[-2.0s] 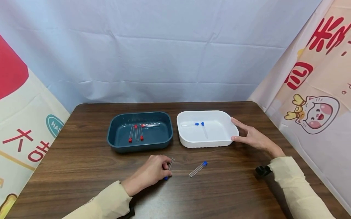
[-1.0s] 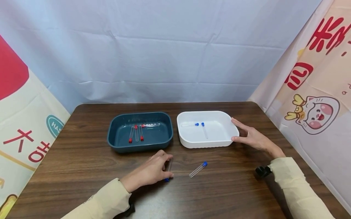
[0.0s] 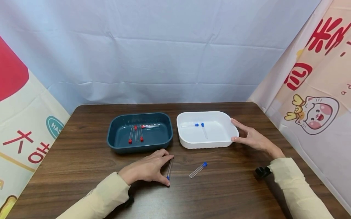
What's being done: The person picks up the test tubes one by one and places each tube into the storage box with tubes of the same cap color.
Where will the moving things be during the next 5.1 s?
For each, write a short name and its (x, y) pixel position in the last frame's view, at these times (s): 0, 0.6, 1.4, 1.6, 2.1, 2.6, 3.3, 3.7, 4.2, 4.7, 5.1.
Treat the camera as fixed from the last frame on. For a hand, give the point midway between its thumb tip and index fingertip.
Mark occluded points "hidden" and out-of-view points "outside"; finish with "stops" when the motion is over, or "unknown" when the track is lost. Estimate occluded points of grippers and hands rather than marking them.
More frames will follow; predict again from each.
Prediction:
blue-capped test tube: (170, 170) (171, 170) (181, 161) (184, 153) (195, 136) (201, 126) (203, 125) (204, 126) (203, 126) (201, 132) (201, 132)
left hand: (177, 169) (177, 170) (188, 161) (191, 154) (201, 137) (207, 128) (209, 125) (209, 126) (208, 125) (207, 124) (206, 123)

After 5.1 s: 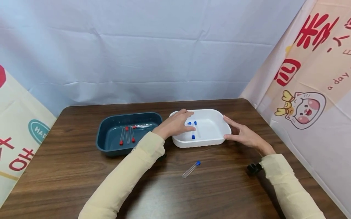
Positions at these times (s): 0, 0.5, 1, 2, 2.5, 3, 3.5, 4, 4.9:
left hand: (198, 121) (196, 125) (197, 134) (197, 162) (198, 164) (198, 169) (197, 168) (196, 169) (199, 163)

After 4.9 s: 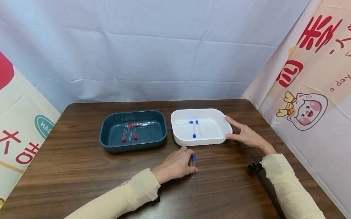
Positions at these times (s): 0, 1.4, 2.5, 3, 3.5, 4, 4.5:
blue-capped test tube: (193, 167) (194, 169) (202, 158) (207, 143) (213, 129) (212, 119) (211, 118)
left hand: (200, 161) (199, 171) (208, 159) (213, 144) (218, 131) (217, 120) (216, 119)

